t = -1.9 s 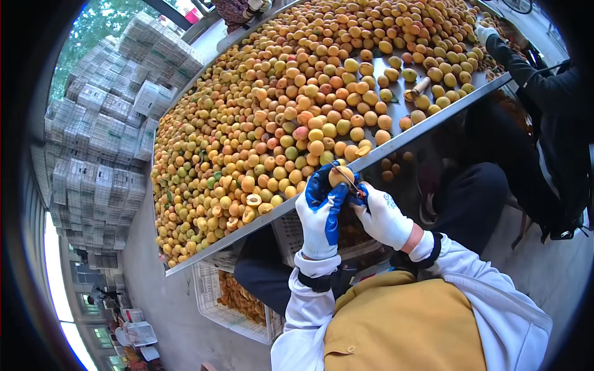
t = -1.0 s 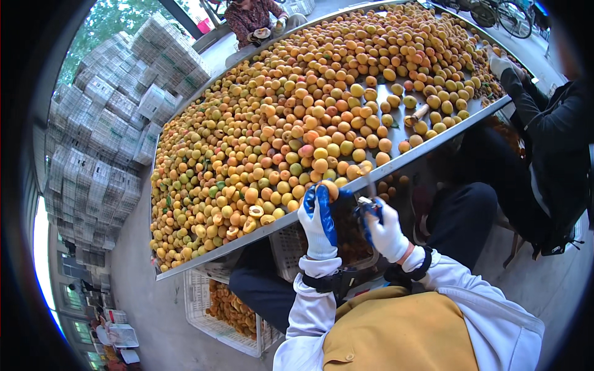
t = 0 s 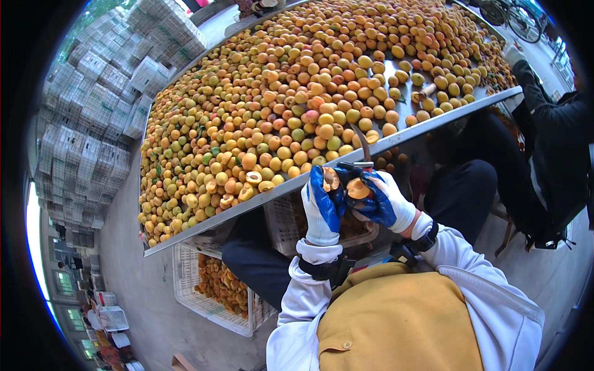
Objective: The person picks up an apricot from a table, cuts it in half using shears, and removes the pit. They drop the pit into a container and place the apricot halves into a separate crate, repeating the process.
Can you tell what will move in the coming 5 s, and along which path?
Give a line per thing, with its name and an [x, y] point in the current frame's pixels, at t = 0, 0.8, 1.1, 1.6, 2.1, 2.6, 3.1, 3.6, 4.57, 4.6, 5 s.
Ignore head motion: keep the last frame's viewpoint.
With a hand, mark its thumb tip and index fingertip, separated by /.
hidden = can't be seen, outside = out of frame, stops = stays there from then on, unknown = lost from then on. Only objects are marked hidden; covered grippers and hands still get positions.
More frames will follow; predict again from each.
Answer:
curved knife with red and black handle: [367, 161] [307, 148] [397, 149] [380, 167] [374, 172] [383, 175] [370, 182] [381, 164] [387, 147] [389, 147] [352, 162]
yellow-orange apricot: hidden hidden hidden [345, 137] [352, 148] [376, 157] [368, 166] [372, 183] [367, 163] [369, 161] [329, 190]
left hand: [314, 171]/[330, 175] [310, 173]/[291, 159] [336, 135]/[313, 133] [342, 135]/[343, 129] [352, 155]/[351, 138] [375, 161]/[379, 148] [365, 166]/[371, 163] [380, 190]/[373, 175] [294, 140]/[281, 134] [293, 142]/[276, 130] [313, 173]/[337, 174]
right hand: [360, 173]/[352, 179] [291, 161]/[296, 154] [389, 158]/[385, 156] [379, 180]/[377, 176] [376, 189]/[377, 186] [373, 183]/[371, 166] [364, 187]/[356, 199] [381, 170]/[372, 172] [377, 159]/[367, 159] [380, 156]/[368, 155] [342, 177]/[344, 171]

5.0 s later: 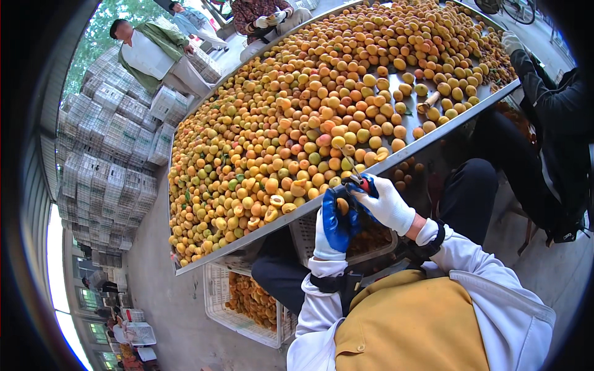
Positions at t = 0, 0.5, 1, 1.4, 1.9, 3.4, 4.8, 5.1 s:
curved knife with red and black handle: [359, 179] [322, 132] [315, 140] [318, 141] [340, 135] [244, 186] [279, 231] [274, 222]
yellow-orange apricot: [342, 206] [267, 240] hidden hidden hidden hidden hidden hidden
greenish-yellow apricot: hidden hidden hidden hidden hidden [242, 208] [237, 226] [249, 214]
left hand: [325, 193]/[348, 191] [258, 229]/[266, 225] [214, 289]/[220, 285] [215, 294]/[219, 291] [128, 325]/[120, 327] [246, 228]/[226, 205] [243, 235]/[224, 215] [251, 226]/[246, 207]
right hand: [351, 194]/[353, 188] [330, 142]/[332, 135] [332, 142]/[327, 137] [337, 145]/[330, 133] [349, 139]/[338, 125] [241, 194]/[256, 213] [288, 247]/[284, 242] [277, 238]/[277, 232]

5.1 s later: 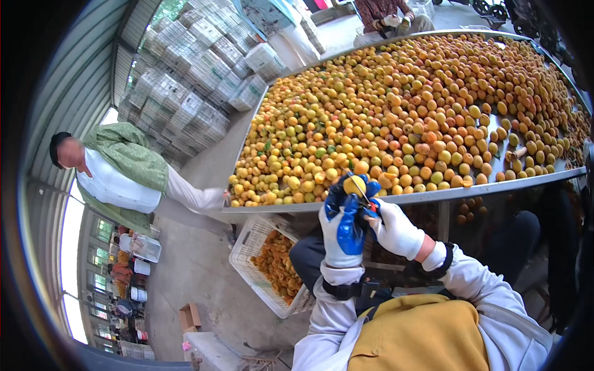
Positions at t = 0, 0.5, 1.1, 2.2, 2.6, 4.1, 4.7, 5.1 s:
curved knife with red and black handle: [368, 202] [379, 203] [384, 207] [385, 202] [395, 200] [383, 206] [398, 187] [410, 188]
greenish-yellow apricot: [354, 185] [370, 192] [373, 195] [368, 191] [359, 194] [373, 191] [393, 214] [396, 209]
left hand: [352, 197]/[352, 178] [367, 194]/[376, 188] [375, 199]/[372, 187] [368, 192]/[369, 183] [361, 197]/[354, 180] [368, 191]/[380, 189] [403, 221]/[389, 199] [394, 211]/[391, 202]
right hand: [364, 218]/[366, 213] [380, 214]/[371, 219] [382, 219]/[381, 216] [381, 212]/[380, 216] [389, 212]/[390, 210] [377, 218]/[376, 229] [398, 198]/[392, 212] [401, 200]/[394, 198]

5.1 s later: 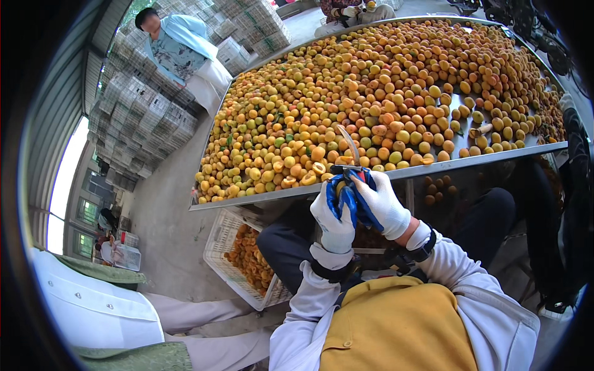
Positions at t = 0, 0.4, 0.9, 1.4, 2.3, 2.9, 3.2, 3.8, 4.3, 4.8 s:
curved knife with red and black handle: [357, 165] [362, 167] [362, 160] [413, 141] [458, 148] [459, 158] [433, 166] [355, 176] [343, 187] [343, 188]
greenish-yellow apricot: [344, 187] [327, 184] [289, 189] [320, 154] hidden hidden hidden hidden hidden hidden
orange apricot: hidden hidden hidden hidden hidden hidden [372, 116] [320, 148] [307, 159] [315, 164]
left hand: [343, 190]/[340, 181] [300, 177]/[318, 171] [279, 189]/[294, 176] [326, 159]/[329, 150] [352, 146]/[346, 128] [378, 131]/[375, 116] [372, 115]/[370, 106] [317, 155]/[318, 133] [309, 167]/[303, 144] [321, 170]/[314, 154]
right hand: [349, 178]/[342, 177] [345, 187]/[341, 183] [345, 176]/[341, 173] [394, 146]/[393, 144] [447, 154]/[441, 155] [452, 165]/[450, 163] [429, 174]/[429, 170] [356, 192]/[356, 186] [343, 205]/[346, 201] [346, 202]/[344, 198]

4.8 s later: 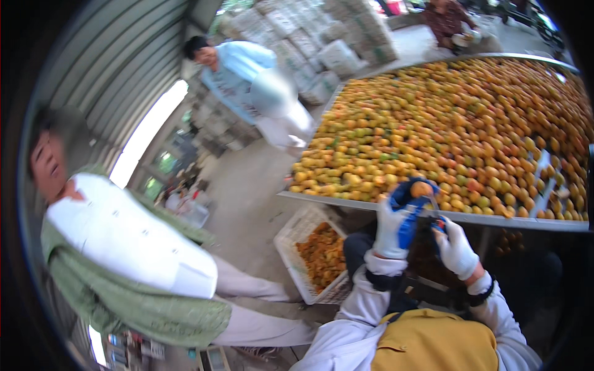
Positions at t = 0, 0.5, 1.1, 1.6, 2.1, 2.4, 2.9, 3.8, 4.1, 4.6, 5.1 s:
curved knife with red and black handle: [436, 218] [441, 208] [444, 216] [449, 199] [457, 208] [489, 203] [461, 210] [532, 201] [510, 200] [471, 217] [427, 217]
orange apricot: [421, 190] [435, 197] [435, 201] [441, 218] [431, 215] [434, 196] [421, 221] hidden hidden hidden hidden
orange apricot: hidden hidden hidden hidden hidden hidden hidden hidden [471, 177] [435, 175] [436, 179]
left hand: [425, 197]/[422, 180] [436, 203]/[434, 193] [433, 201]/[438, 194] [443, 219]/[440, 208] [414, 204]/[428, 200] [425, 186]/[439, 193] [414, 204]/[427, 210] [473, 193]/[467, 178] [474, 186]/[473, 168] [428, 175]/[435, 175] [426, 188]/[427, 184]
right hand: [434, 231]/[433, 228] [433, 227]/[433, 217] [436, 225]/[433, 226] [449, 205]/[441, 219] [441, 225]/[440, 213] [474, 210]/[477, 199] [452, 219]/[462, 205] [523, 203]/[524, 201] [504, 207]/[506, 204] [460, 226]/[469, 217] [423, 233]/[430, 213]

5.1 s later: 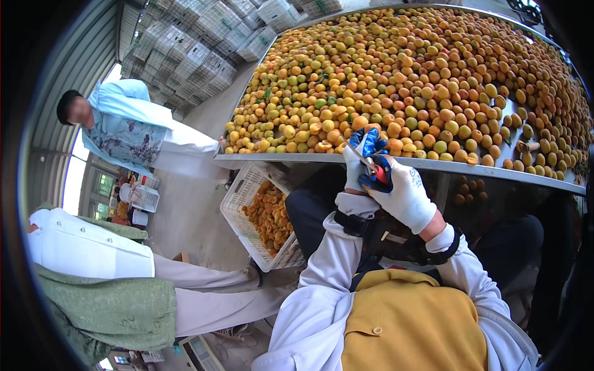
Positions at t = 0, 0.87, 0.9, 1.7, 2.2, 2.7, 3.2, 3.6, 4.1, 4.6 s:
curved knife with red and black handle: [370, 167] [406, 154] [411, 148] [400, 161] [402, 151] [392, 155] [391, 153] [397, 158] [417, 158] [439, 158]
orange apricot: [378, 123] [382, 132] [380, 131] [377, 131] [392, 138] [387, 143] [381, 148] [396, 157] [413, 168] [428, 178]
left hand: [367, 134]/[368, 129] [373, 140]/[376, 127] [375, 141]/[377, 125] [374, 143]/[375, 119] [395, 151]/[389, 133] [378, 150]/[382, 132] [382, 156]/[382, 137] [378, 151]/[385, 141] [406, 153]/[407, 150] [431, 188]/[420, 168]
right hand: [367, 186]/[373, 162] [396, 169]/[399, 159] [403, 163]/[407, 155] [401, 182]/[402, 170] [401, 170]/[399, 158] [390, 164]/[380, 168] [392, 172]/[389, 161] [394, 174]/[394, 163] [408, 176]/[407, 192] [437, 172]/[433, 163]

